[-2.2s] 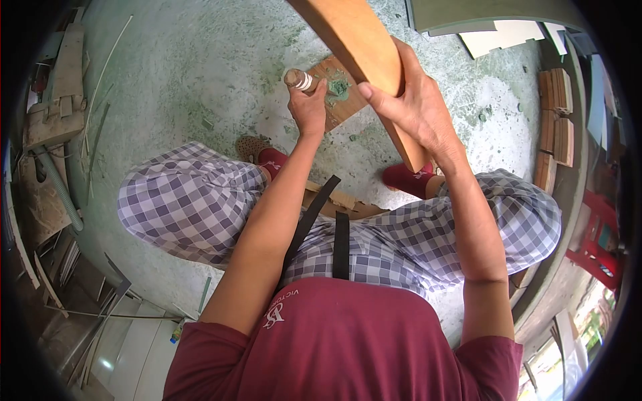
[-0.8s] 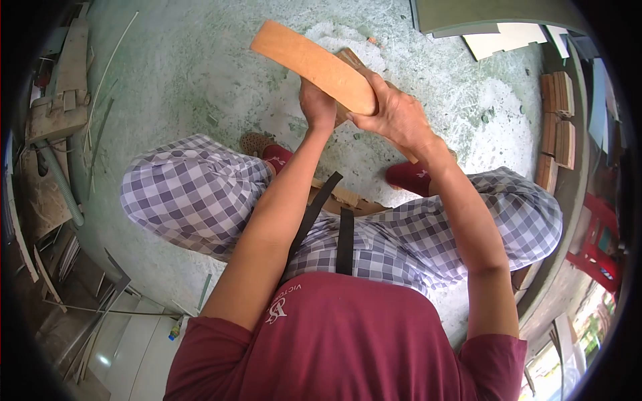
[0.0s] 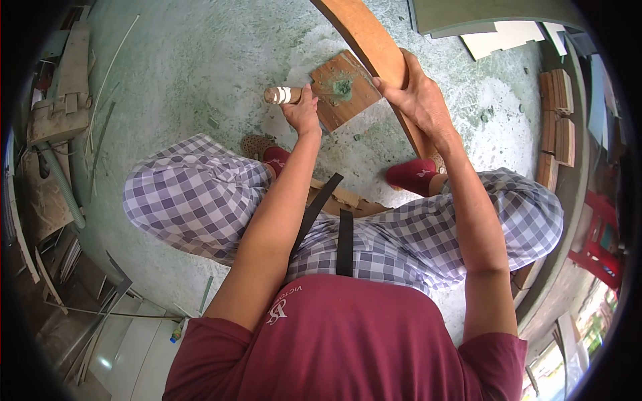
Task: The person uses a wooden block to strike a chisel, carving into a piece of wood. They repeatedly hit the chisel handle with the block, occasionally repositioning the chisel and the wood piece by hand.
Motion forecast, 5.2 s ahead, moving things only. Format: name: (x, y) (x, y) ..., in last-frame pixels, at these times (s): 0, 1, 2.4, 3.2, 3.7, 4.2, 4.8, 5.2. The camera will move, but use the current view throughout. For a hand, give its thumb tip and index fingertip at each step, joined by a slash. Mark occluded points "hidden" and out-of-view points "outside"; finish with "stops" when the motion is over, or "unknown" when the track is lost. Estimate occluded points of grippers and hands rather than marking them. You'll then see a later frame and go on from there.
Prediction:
curved wooden block: (381, 58) (380, 65) (327, 75) (403, 58) (402, 61) (396, 60) (369, 82) (362, 80)
chisel with taped wooden handle: (296, 95) (311, 87) hidden (320, 86) (322, 86) (325, 88) (334, 88) (337, 87)
left hand: (306, 84)/(295, 89) (326, 80)/(317, 83) (335, 91)/(327, 87) (336, 83)/(328, 84) (338, 82)/(333, 87) (341, 82)/(335, 86) (355, 86)/(344, 78) (349, 84)/(340, 76)
right hand: (375, 84)/(400, 54) (371, 86)/(396, 57) (345, 117)/(356, 57) (394, 77)/(419, 59) (391, 77)/(415, 59) (387, 79)/(412, 58) (377, 117)/(386, 76) (378, 115)/(384, 72)

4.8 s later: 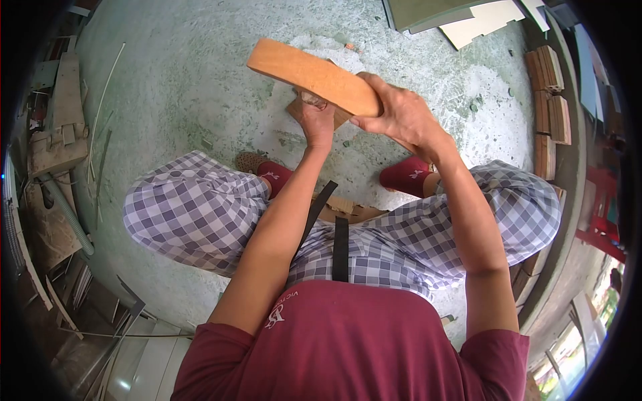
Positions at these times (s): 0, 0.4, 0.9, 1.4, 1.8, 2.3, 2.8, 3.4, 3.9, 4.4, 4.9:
curved wooden block: (343, 91) (337, 90) (340, 80) (371, 64) (376, 59) (379, 61) (376, 61) (355, 63) (365, 68) (357, 64) (364, 64)
chisel with taped wooden handle: (314, 100) (317, 98) (320, 96) (324, 94) (307, 97) (314, 95) (323, 92) (328, 86) (326, 87) (310, 90) (322, 91)
left hand: (334, 95)/(323, 88) (329, 94)/(319, 87) (339, 91)/(322, 86) (338, 97)/(326, 95) (324, 96)/(314, 98) (332, 98)/(321, 96) (337, 100)/(325, 95) (345, 94)/(330, 88) (341, 99)/(327, 92) (327, 94)/(318, 92) (338, 100)/(328, 99)
right hand: (354, 126)/(360, 82) (357, 123)/(358, 78) (356, 113)/(361, 69) (368, 104)/(385, 60) (370, 87)/(393, 48) (370, 89)/(393, 47) (364, 88)/(388, 45) (347, 109)/(364, 53) (362, 98)/(380, 58) (355, 95)/(375, 54) (354, 96)/(376, 48)

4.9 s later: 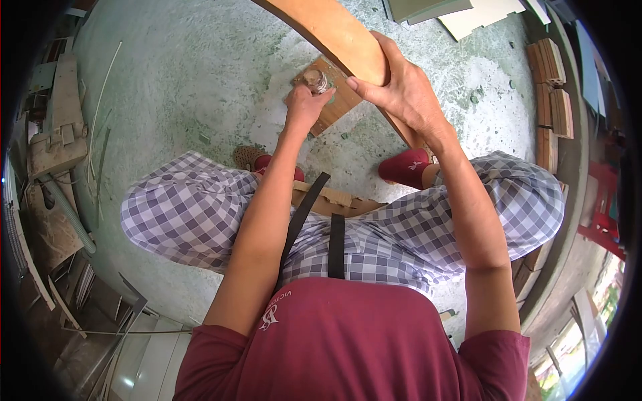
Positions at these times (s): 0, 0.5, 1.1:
curved wooden block: (357, 52) (340, 65) (343, 84)
chisel with taped wooden handle: (317, 82) (322, 87) (324, 93)
right hand: (346, 85)/(370, 36) (341, 107)/(352, 52) (353, 114)/(366, 63)

